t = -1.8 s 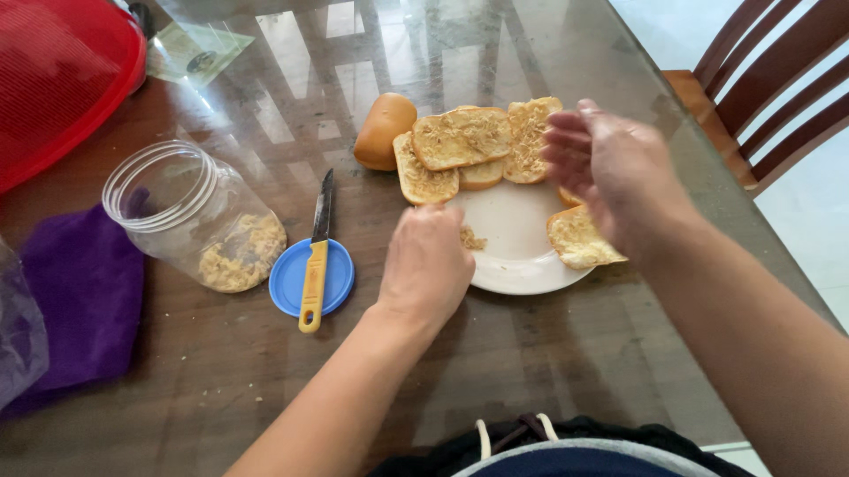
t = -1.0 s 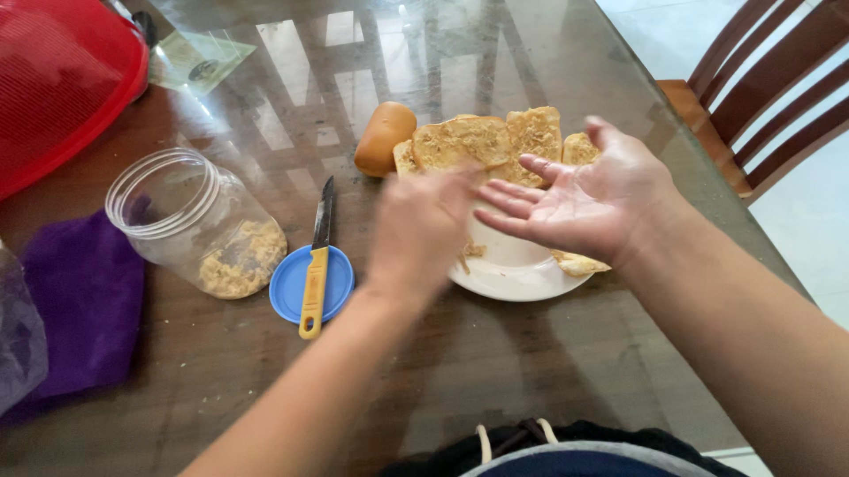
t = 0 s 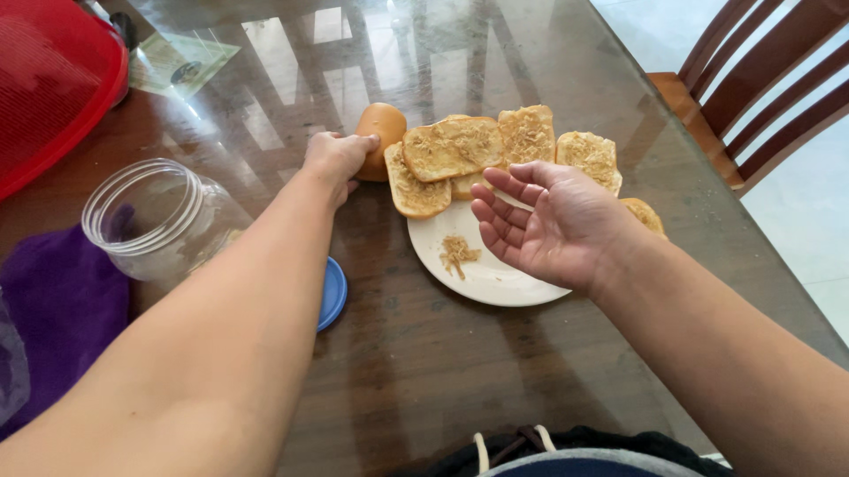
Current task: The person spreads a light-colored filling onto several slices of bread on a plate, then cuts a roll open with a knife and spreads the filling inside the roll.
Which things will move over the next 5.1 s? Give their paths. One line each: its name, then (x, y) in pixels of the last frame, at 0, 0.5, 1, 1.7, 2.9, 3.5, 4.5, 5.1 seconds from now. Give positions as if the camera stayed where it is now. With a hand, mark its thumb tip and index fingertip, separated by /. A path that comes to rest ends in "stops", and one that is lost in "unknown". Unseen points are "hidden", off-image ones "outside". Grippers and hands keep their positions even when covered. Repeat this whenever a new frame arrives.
yellow-handled knife: (296, 274) (296, 274) (296, 274) (445, 230) (356, 292) (348, 388) stops
bread roll (becomes the plain white half): (379, 139) (351, 121) (462, 258) (497, 259) (495, 262) (429, 353) (416, 362) (422, 355)
left hand: (376, 136)/(341, 134) (365, 122)/(342, 100) (393, 195)/(402, 182) (442, 265)/(433, 219) (370, 303)/(337, 268) (477, 229)/(402, 164) (409, 200)/(428, 176) (408, 200)/(433, 182)
right hand: (517, 171)/(492, 178) (494, 136)/(460, 164) (489, 164)/(447, 201) (541, 151)/(483, 166) (532, 147)/(486, 170) (466, 176)/(445, 189) (467, 183)/(451, 188) (462, 185)/(455, 189)

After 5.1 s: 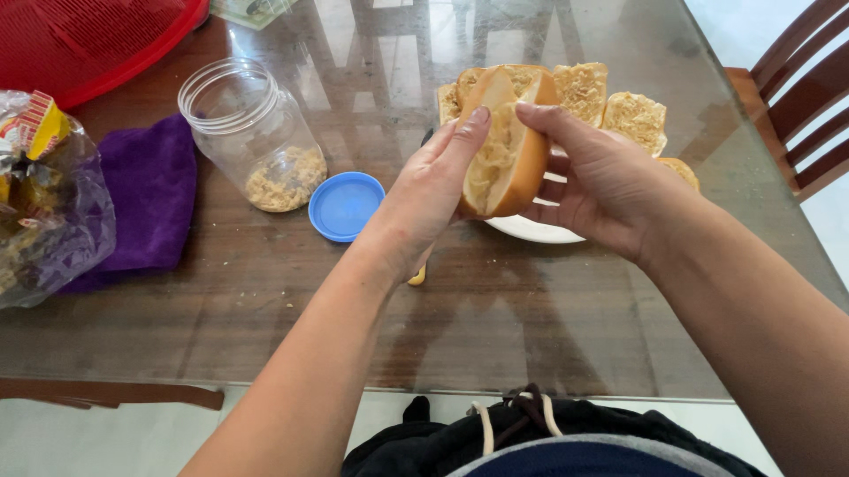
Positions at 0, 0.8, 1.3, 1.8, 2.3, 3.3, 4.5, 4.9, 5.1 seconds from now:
yellow-handled knife: (421, 219) (421, 208) (411, 212) (475, 180) (487, 204) (494, 210) (505, 208) (510, 195) (514, 185)
bread roll (becomes the plain white half): (505, 140) (531, 160) (534, 158) (540, 144) (540, 139) (537, 145) (541, 149) (547, 137) (548, 129)
left hand: (475, 112)/(493, 115) (434, 237)/(400, 215) (419, 248)/(397, 239) (468, 246)/(458, 198) (475, 267)/(464, 217) (472, 277)/(464, 257) (484, 276)/(470, 254) (500, 245)/(478, 244) (504, 234)/(481, 238)
right hand: (525, 107)/(512, 125) (553, 117)/(514, 131) (566, 119)/(519, 126) (579, 107)/(525, 110) (579, 104)/(530, 103) (566, 111)/(518, 116) (564, 109)/(517, 116) (586, 88)/(537, 112) (590, 71)/(538, 94)

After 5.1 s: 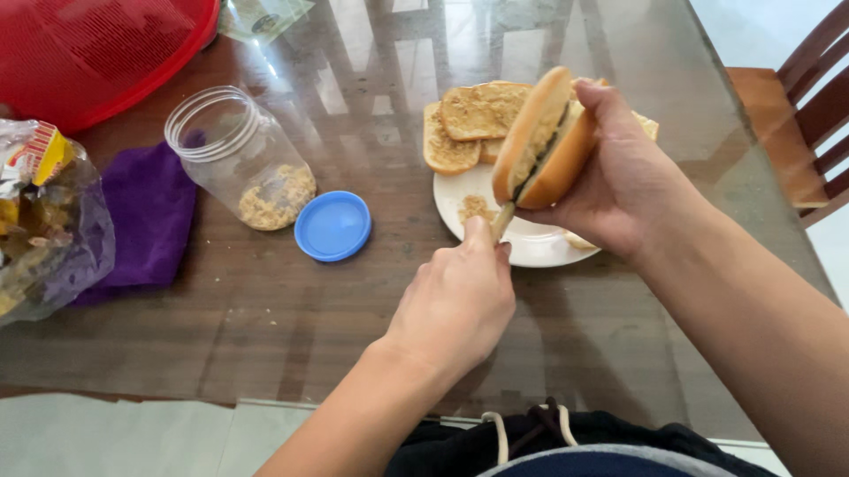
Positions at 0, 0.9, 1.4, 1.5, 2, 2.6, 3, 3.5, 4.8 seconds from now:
yellow-handled knife: (509, 204) (504, 184) (512, 187) (508, 187) (510, 190) (511, 197) (513, 184) (402, 174) (429, 204)
bread roll (becomes the plain white half): (545, 139) (539, 128) (553, 133) (549, 132) (555, 136) (556, 149) (565, 138) (553, 145) (535, 185)
left hand: (503, 248)/(480, 251) (505, 221)/(485, 226) (504, 231)/(485, 225) (508, 227)/(490, 233) (511, 231)/(493, 234) (507, 238)/(490, 241) (510, 222)/(488, 231) (420, 215)/(373, 177) (505, 100)/(532, 139)
right hand: (585, 82)/(534, 104) (569, 75)/(523, 94) (591, 81)/(541, 97) (585, 82)/(538, 96) (593, 84)/(542, 101) (598, 95)/(548, 114) (619, 88)/(561, 105) (607, 91)/(548, 109) (585, 118)/(530, 140)

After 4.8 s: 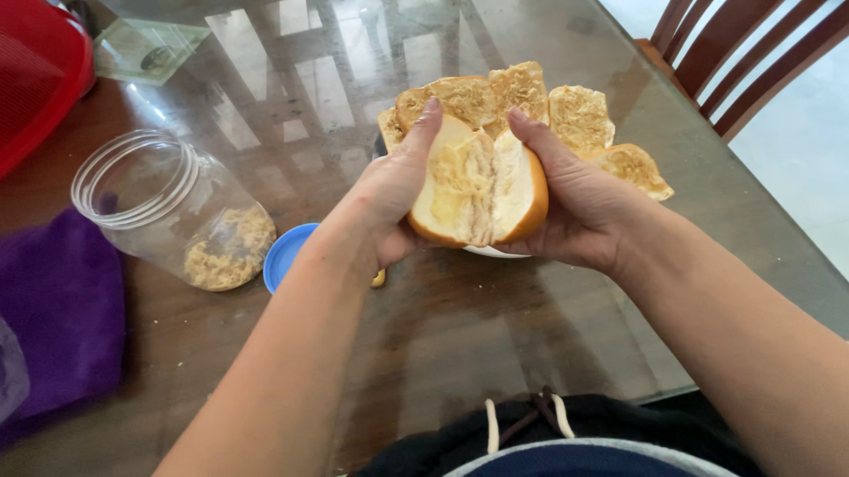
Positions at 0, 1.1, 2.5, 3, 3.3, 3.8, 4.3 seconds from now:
bread roll (becomes the plain white half): (480, 184) (528, 194) (542, 169) (578, 163) (568, 168) (578, 145) (625, 133)
bread roll half with yellow filling: hidden (423, 193) (371, 180) (434, 217) (420, 217) (450, 208) (478, 210)
left hand: (431, 102)/(468, 137) (410, 114)/(460, 146) (336, 130)/(389, 133) (410, 161)/(437, 178) (400, 166)/(427, 178) (423, 157)/(444, 171) (449, 158)/(456, 176)
right hand: (516, 109)/(465, 139) (527, 123)/(477, 152) (586, 104)/(506, 117) (614, 99)/(542, 116) (600, 114)/(523, 125) (625, 105)/(560, 107) (699, 85)/(610, 87)

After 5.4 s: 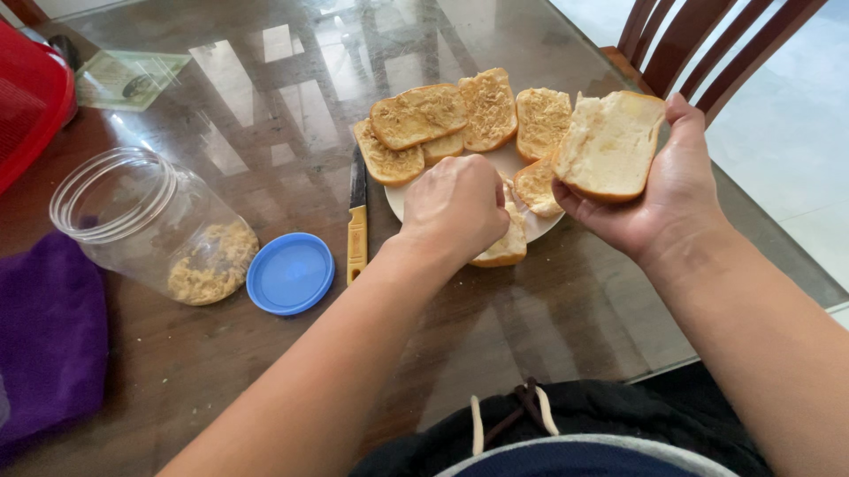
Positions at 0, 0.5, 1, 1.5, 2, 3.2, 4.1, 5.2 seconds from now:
left hand: (490, 215)/(497, 211) (488, 197)/(480, 200) (468, 205)/(463, 203) (475, 214)/(463, 206) (424, 190)/(424, 189) (457, 166)/(454, 171) (475, 191)/(472, 189) (463, 209)/(460, 205)

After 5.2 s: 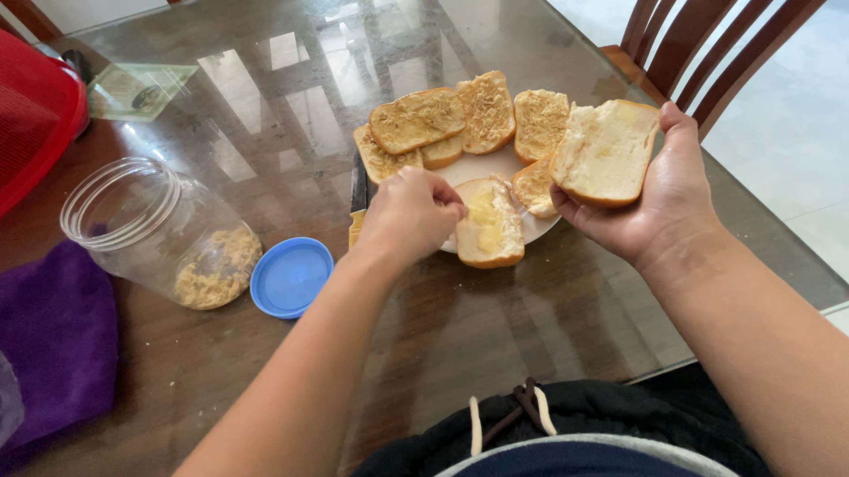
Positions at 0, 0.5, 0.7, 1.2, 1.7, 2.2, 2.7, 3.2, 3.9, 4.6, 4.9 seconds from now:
yellow-handled knife: (358, 212) (358, 212) (358, 212) (356, 207) (338, 213) (391, 255) (393, 270) (391, 275) (403, 268) (407, 267) (378, 242)
bread roll (becomes the plain white half): (605, 152) (607, 155) (605, 155) (601, 151) (582, 175) (561, 200) (558, 203) (556, 199) (562, 198) (573, 196) (573, 161)
left hand: (461, 211)/(458, 207) (434, 195)/(432, 195) (421, 202)/(425, 197) (365, 213)/(351, 184) (348, 233)/(326, 233) (394, 258)/(390, 233) (400, 276)/(397, 247) (403, 279)/(402, 246) (407, 273)/(420, 247) (408, 268)/(424, 249) (392, 236)/(407, 209)
right hand: (670, 108)/(599, 114) (669, 108)/(599, 116) (668, 109)/(596, 116) (659, 103)/(588, 113) (631, 118)/(555, 134) (600, 131)/(533, 154) (599, 143)/(540, 150) (590, 136)/(530, 145) (596, 138)/(532, 149) (612, 141)/(534, 161) (628, 109)/(547, 137)

